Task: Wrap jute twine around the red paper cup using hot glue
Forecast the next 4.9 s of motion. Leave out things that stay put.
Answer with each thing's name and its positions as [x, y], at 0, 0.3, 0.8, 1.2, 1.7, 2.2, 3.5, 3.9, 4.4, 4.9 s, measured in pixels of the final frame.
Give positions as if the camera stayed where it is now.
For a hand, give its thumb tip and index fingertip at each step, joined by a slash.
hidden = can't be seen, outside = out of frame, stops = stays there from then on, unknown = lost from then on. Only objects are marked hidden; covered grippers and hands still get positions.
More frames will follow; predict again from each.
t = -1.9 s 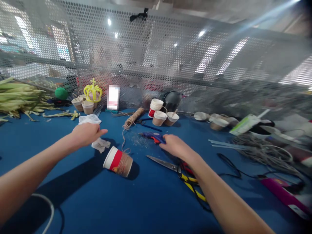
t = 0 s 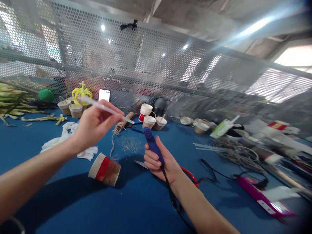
blue hot glue gun: [152, 142] [149, 143] [153, 137] [153, 137] [162, 133] [161, 135] [153, 140] [145, 146] [150, 141] [153, 149]
long translucent glue stick: [108, 110] [117, 153] [117, 128] [123, 139] [128, 154] [123, 160] [112, 175] [137, 175] [233, 156] [230, 196]
left hand: [120, 116]/[119, 115] [128, 150]/[132, 148] [123, 132]/[123, 131] [126, 133]/[127, 136] [132, 155]/[133, 157] [133, 157]/[130, 165] [135, 153]/[133, 165] [134, 143]/[138, 161] [147, 160]/[150, 164] [156, 161]/[149, 164]
right hand: [156, 136]/[148, 148] [154, 138]/[145, 150] [157, 137]/[147, 147] [156, 137]/[147, 147] [167, 136]/[155, 144] [161, 142]/[152, 147] [153, 149]/[147, 157] [149, 148]/[143, 156] [160, 152]/[160, 171] [147, 172]/[144, 179]

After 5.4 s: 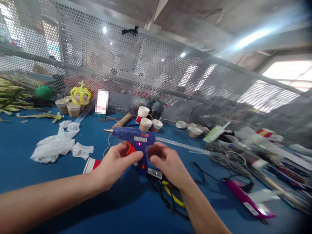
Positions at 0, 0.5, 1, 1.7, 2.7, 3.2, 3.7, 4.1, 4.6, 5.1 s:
red paper cup partly wrapped in twine: [94, 166] [94, 166] [94, 166] [97, 174] [109, 171] [105, 162] stops
blue hot glue gun: [138, 140] [138, 142] [142, 144] [148, 148] [136, 155] [138, 159] [136, 164] [135, 163] [135, 164] [134, 165]
long translucent glue stick: [184, 146] [186, 148] [187, 158] [199, 163] [188, 179] [194, 161] [191, 164] stops
left hand: [145, 152]/[143, 150] [144, 155]/[141, 152] [147, 155]/[144, 155] [99, 158]/[96, 168] [116, 162]/[113, 168] [106, 150]/[109, 161] [106, 149]/[107, 162] [107, 150]/[107, 161] [106, 149]/[108, 161] [106, 150]/[108, 164]
right hand: [147, 156]/[147, 151] [164, 141]/[162, 142] [144, 149]/[138, 144] [137, 153]/[137, 156] [126, 161]/[122, 158] [132, 170]/[135, 174] [128, 174]/[141, 185] stops

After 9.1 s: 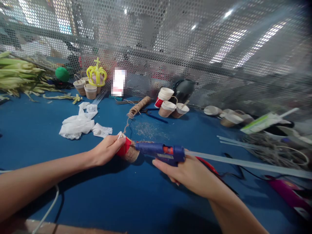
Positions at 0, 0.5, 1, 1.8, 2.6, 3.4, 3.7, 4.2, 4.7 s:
blue hot glue gun: [162, 153] [161, 155] [158, 157] [162, 147] [170, 121] [163, 127] stops
long translucent glue stick: [247, 163] [245, 166] [243, 166] [247, 158] [202, 120] [180, 125] stops
jute twine strand: [127, 124] [127, 124] [127, 124] [127, 124] [127, 124] [127, 124] [130, 128] [139, 136] [138, 137]
left hand: [127, 138]/[132, 149] [128, 136]/[132, 149] [127, 136]/[134, 148] [126, 138]/[129, 150] [126, 136]/[128, 149] [127, 139]/[128, 150] [127, 143]/[127, 151] [127, 141]/[123, 151] [128, 143]/[130, 153]
right hand: [153, 161]/[170, 175] [153, 164]/[164, 176] [152, 165]/[156, 170] [154, 156]/[169, 170] [163, 124]/[170, 130] [144, 123]/[144, 133] [127, 128]/[123, 136] [136, 130]/[140, 135] [135, 129]/[140, 136]

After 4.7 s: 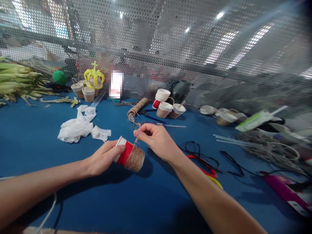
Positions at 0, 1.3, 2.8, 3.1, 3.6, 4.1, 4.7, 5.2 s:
red paper cup partly wrapped in twine: [130, 155] [130, 155] [123, 137] [125, 137] [123, 144] [123, 147] [127, 151] [124, 149]
jute twine strand: [136, 138] [135, 134] [122, 128] stops
left hand: [127, 145]/[129, 154] [125, 146]/[125, 158] [120, 131]/[127, 129] [120, 136]/[129, 133] [124, 131]/[127, 139] [126, 140]/[125, 144] [126, 149]/[127, 153] [127, 143]/[127, 148]
right hand: [134, 131]/[138, 137] [130, 136]/[135, 142] [129, 141]/[130, 129] [141, 124]/[139, 124] [132, 154]/[132, 136] [131, 158]/[129, 140] [127, 158]/[125, 141] [151, 125]/[151, 122]

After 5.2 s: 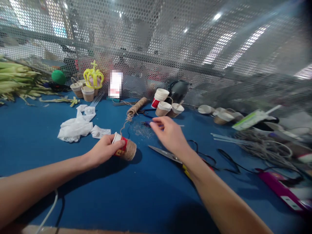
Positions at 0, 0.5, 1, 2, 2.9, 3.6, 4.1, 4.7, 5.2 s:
blue hot glue gun: [149, 124] [160, 121] [160, 139] [154, 156] [154, 159] [153, 161] [157, 157] [159, 154] [160, 154]
long translucent glue stick: [181, 125] [182, 112] [197, 130] [225, 173] [225, 179] [222, 180] [226, 175] [227, 168] [229, 165]
right hand: [151, 124]/[150, 121] [160, 129]/[161, 126] [156, 154]/[149, 150] [150, 160]/[150, 161] [151, 162]/[152, 164] [151, 163]/[154, 169] [153, 161]/[152, 161] [155, 157]/[151, 159] [157, 156]/[155, 162]

